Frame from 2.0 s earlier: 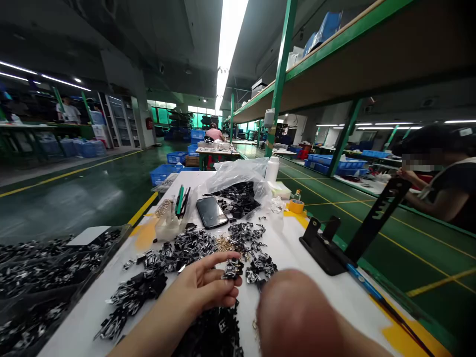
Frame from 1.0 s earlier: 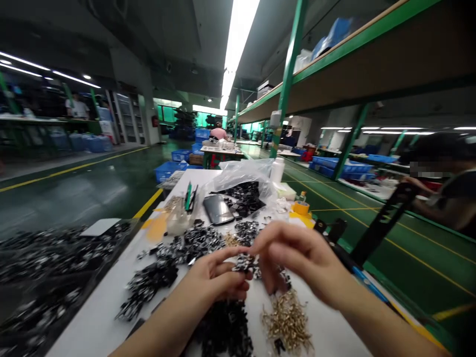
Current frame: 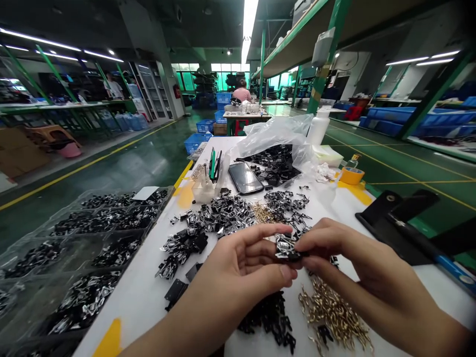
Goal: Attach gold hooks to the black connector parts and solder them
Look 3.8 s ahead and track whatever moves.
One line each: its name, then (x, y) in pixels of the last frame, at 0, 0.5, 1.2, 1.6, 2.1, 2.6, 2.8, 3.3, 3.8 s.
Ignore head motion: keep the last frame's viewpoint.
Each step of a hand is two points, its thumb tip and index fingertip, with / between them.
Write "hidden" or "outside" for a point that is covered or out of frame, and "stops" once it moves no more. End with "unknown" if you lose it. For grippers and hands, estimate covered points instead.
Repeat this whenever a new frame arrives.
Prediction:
black and silver connector part: (287, 248) (288, 250) (287, 252) (287, 250) (288, 253) (296, 271) (299, 271) (297, 274) (291, 272)
left hand: (300, 271)/(297, 232) (293, 266)/(300, 231) (292, 268)/(300, 232) (290, 266)/(298, 235) (293, 277)/(303, 238) (280, 276)/(313, 260) (284, 277)/(312, 264) (283, 287)/(298, 303) (279, 283)/(280, 329)
right hand: (309, 262)/(298, 259) (309, 262)/(296, 255) (312, 265)/(295, 258) (312, 263)/(300, 264) (315, 262)/(299, 263) (310, 266)/(303, 269) (308, 266)/(303, 270) (305, 270)/(304, 270) (304, 286)/(293, 292)

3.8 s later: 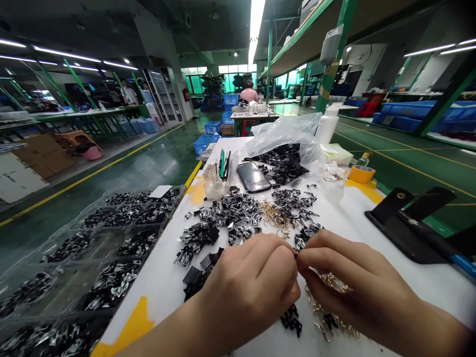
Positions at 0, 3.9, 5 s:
black and silver connector part: (296, 258) (278, 248) (277, 240)
left hand: (285, 267)/(285, 302) (272, 255)/(255, 258) (272, 245)/(256, 250)

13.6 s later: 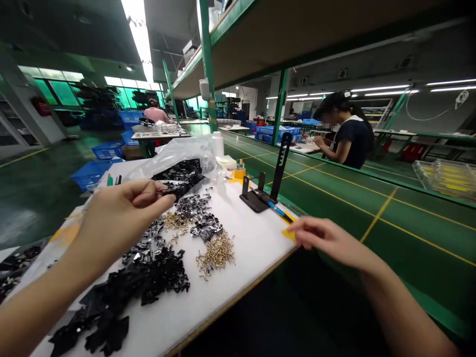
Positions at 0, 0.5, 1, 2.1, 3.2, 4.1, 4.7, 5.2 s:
black and silver connector part: (167, 191) (166, 205) (169, 237) (177, 238) (180, 236) (180, 232) (184, 229) (180, 234)
left hand: (171, 198)/(133, 213) (171, 202)/(140, 218) (167, 238)/(147, 253) (179, 250)/(159, 245) (181, 241)/(182, 228) (181, 236)/(183, 224) (179, 228)/(188, 236) (179, 231)/(188, 227)
right hand: (300, 235)/(291, 237) (195, 193)/(195, 197) (185, 228)/(180, 222) (195, 237)/(180, 235) (195, 235)/(180, 234) (191, 237)/(180, 232) (188, 226)/(190, 227) (188, 232)/(175, 232)

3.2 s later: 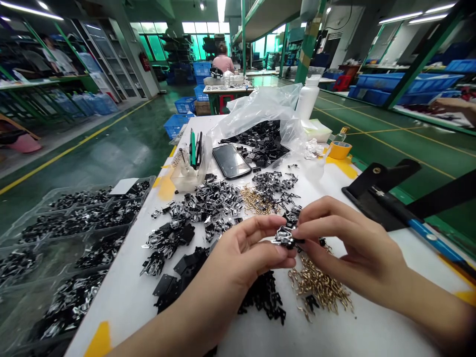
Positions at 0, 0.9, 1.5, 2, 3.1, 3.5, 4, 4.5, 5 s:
black and silver connector part: (286, 238) (287, 233) (294, 231) (287, 235) (255, 213) (263, 218) (274, 234) (278, 238) (283, 245)
small black plastic clip: hidden hidden hidden hidden hidden (270, 261) (283, 237) hidden hidden
left hand: (291, 251)/(285, 223) (293, 244)/(289, 218) (292, 231)/(301, 246) (291, 234)/(292, 223) (263, 210)/(255, 208) (273, 216)/(269, 213) (281, 239)/(279, 231) (286, 246)/(285, 241) (287, 241)/(285, 238)
right hand: (307, 243)/(294, 242) (302, 245)/(293, 238) (305, 231)/(300, 229) (299, 236)/(282, 231) (283, 261)/(267, 262) (283, 257)/(277, 265) (292, 241)/(284, 243) (291, 238)/(295, 244) (300, 241)/(284, 242)

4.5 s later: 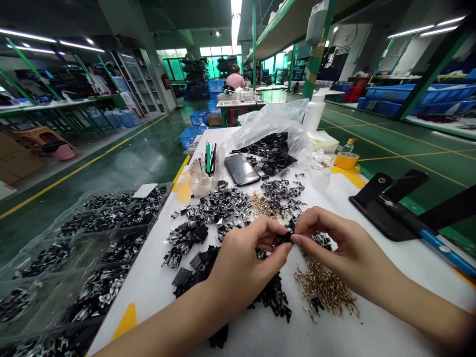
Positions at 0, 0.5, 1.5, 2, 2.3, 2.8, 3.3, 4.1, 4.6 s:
black and silver connector part: (284, 237) (288, 242) (280, 240) (285, 241) (281, 241) (289, 252) (292, 257) (293, 258) (293, 253)
blue-handled soldering iron: (427, 236) (427, 236) (427, 236) (427, 236) (454, 262) outside (464, 328) (475, 339) outside
left hand: (291, 243)/(290, 240) (291, 238)/(290, 236) (285, 243)/(284, 231) (291, 241)/(284, 230) (289, 240)/(279, 232) (287, 258)/(268, 258) (287, 265)/(271, 269) (284, 267)/(270, 275) (291, 259)/(267, 264)
right hand: (295, 237)/(299, 243) (303, 239)/(288, 238) (317, 211)/(313, 212) (445, 228)/(396, 220) (445, 248)/(412, 240) (474, 320)/(438, 307) (451, 339)/(418, 335) (465, 340)/(424, 340) (452, 332)/(432, 330)

